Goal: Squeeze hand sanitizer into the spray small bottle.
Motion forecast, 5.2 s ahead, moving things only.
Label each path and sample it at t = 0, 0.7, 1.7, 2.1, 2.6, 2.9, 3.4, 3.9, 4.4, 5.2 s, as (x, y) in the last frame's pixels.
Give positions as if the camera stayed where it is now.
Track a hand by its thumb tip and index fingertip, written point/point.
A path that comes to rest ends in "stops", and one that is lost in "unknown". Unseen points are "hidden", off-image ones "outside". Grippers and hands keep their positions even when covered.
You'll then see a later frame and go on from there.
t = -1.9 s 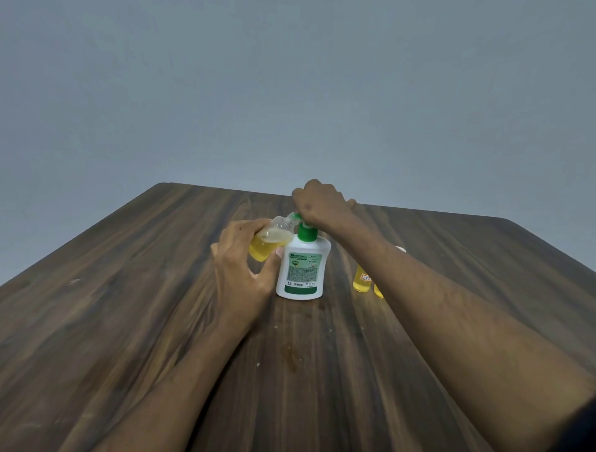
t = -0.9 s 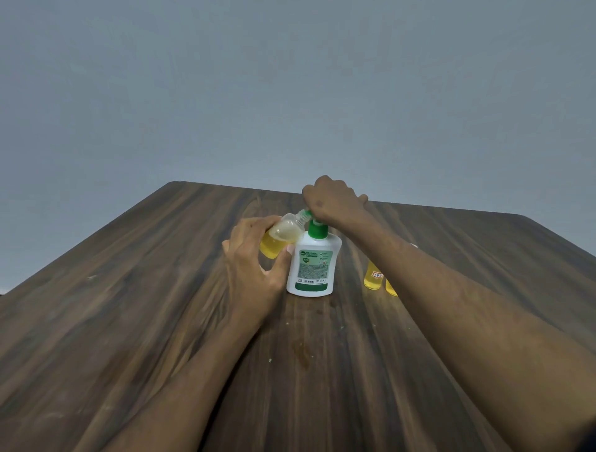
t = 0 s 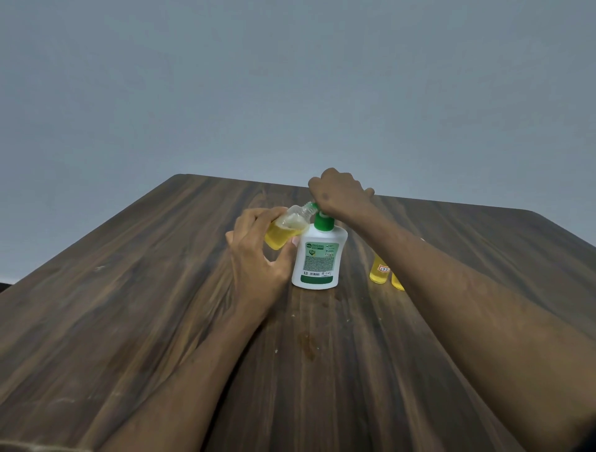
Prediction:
left hand: (295, 238)/(285, 215) (296, 237)/(286, 216) (297, 235)/(287, 215) (298, 235)/(288, 216) (295, 232)/(289, 213) (288, 232)/(290, 212) (286, 230)/(285, 214) stops

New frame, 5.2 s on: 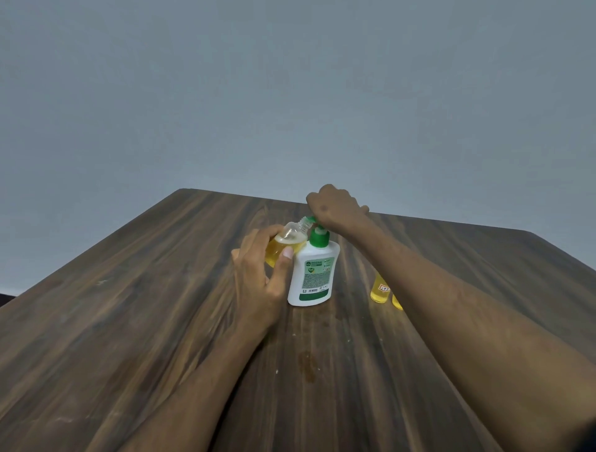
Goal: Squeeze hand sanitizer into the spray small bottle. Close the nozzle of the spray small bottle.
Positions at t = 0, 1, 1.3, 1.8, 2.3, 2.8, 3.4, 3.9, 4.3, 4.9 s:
small clear spray bottle: (287, 243) (289, 244) (288, 245) (290, 246) (287, 244) (283, 242) (290, 242) (289, 243) (290, 244) (268, 240)
left hand: (286, 247)/(287, 232) (287, 247)/(289, 233) (286, 248)/(291, 234) (288, 246)/(292, 233) (285, 246)/(290, 232) (281, 245)/(285, 231) (287, 244)/(291, 225) (287, 246)/(289, 229) (289, 248)/(291, 230) (274, 247)/(268, 234)
right hand: (317, 202)/(320, 212) (320, 208)/(325, 218) (318, 209)/(321, 225) (319, 205)/(322, 220) (321, 206)/(325, 219) (321, 207)/(322, 217) (321, 203)/(324, 216) (320, 205)/(323, 218) (320, 200)/(325, 211) (394, 185)/(377, 204)

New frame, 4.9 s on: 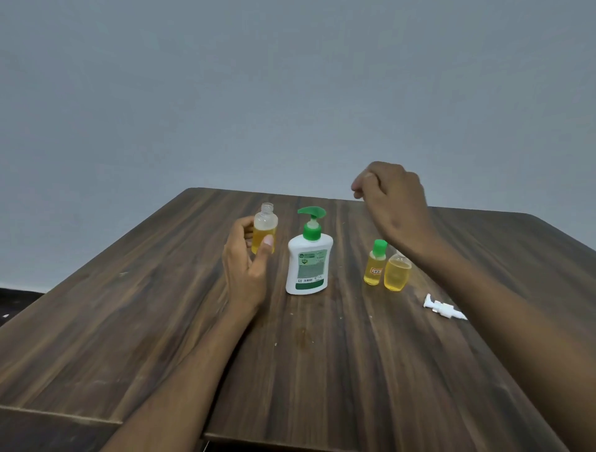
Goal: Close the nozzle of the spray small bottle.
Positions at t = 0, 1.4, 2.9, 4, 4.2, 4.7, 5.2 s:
small clear spray bottle: (264, 230) (414, 318) (413, 323) stops
white pump nozzle: (443, 308) (445, 302) (456, 280) (431, 291) (427, 300) (431, 297) (426, 295)
left hand: (269, 237)/(265, 225) (412, 329)/(409, 306) (413, 330)/(409, 308) (416, 333)/(412, 301) (415, 332)/(415, 302) (416, 336)/(413, 308) (415, 335)/(411, 307)
right hand: (372, 176)/(359, 194) (446, 307)/(435, 294) (451, 268)/(447, 242) (410, 304)/(408, 271) (426, 306)/(414, 299) (414, 315)/(410, 298) (401, 305)/(416, 291)

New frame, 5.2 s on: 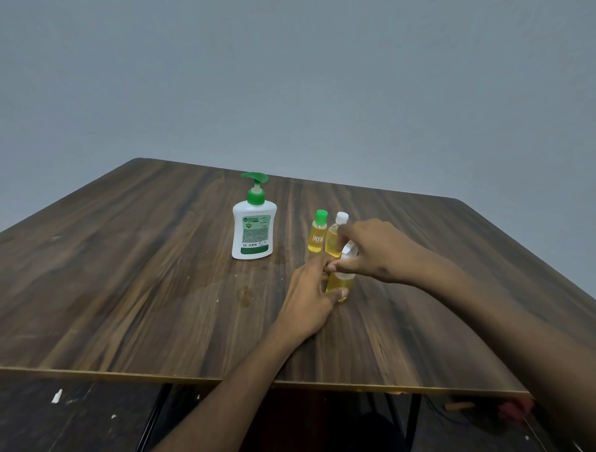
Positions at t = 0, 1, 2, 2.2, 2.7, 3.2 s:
small clear spray bottle: (341, 281) (304, 236) stops
white pump nozzle: (349, 250) (308, 213) (305, 207) stops
left hand: (343, 289)/(341, 266) (309, 245)/(302, 228) (305, 264)/(296, 229) (272, 250)/(257, 228) (253, 250)/(254, 227) (252, 237)/(256, 217)
right hand: (330, 261)/(344, 250) (347, 257)/(356, 235) (335, 251)/(340, 232) (337, 250)/(345, 228) (355, 249)/(357, 226) (351, 247)/(354, 226)

